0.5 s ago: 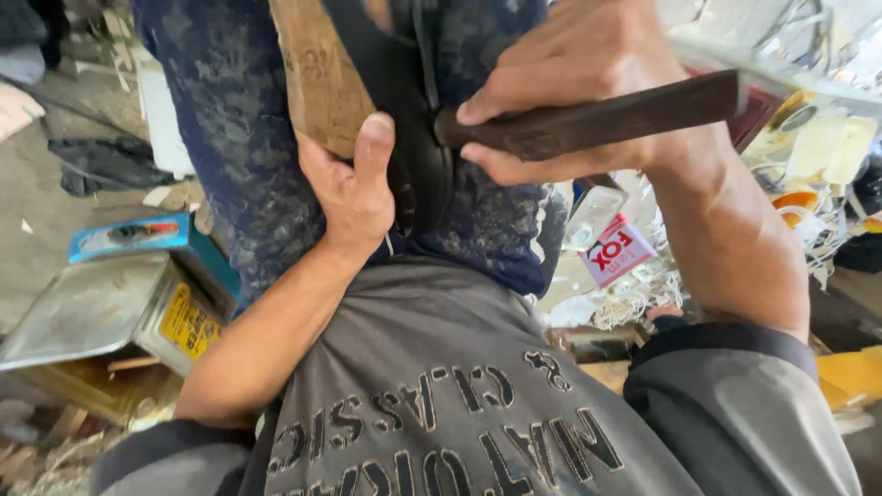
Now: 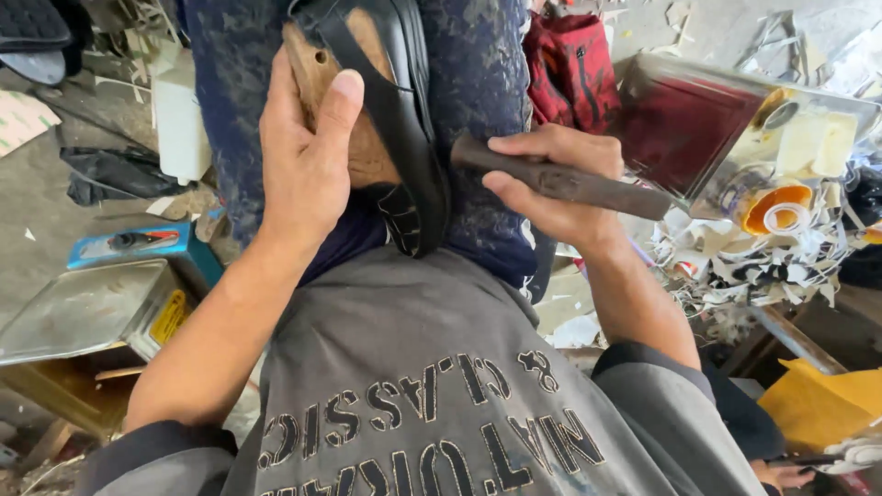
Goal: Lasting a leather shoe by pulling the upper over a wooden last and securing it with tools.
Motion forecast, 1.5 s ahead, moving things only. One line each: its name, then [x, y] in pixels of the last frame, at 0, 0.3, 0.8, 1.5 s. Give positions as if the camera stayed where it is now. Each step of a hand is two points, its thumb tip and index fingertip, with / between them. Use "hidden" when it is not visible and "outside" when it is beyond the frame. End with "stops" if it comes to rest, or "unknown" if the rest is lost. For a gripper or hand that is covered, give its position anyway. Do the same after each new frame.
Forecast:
metal cobbler's hammer with wooden handle: [558, 180] [541, 188] [536, 157] [524, 167]
right hand: [489, 173]/[501, 145] [468, 176]/[480, 148] [452, 169]/[456, 143] [451, 155]/[459, 126]

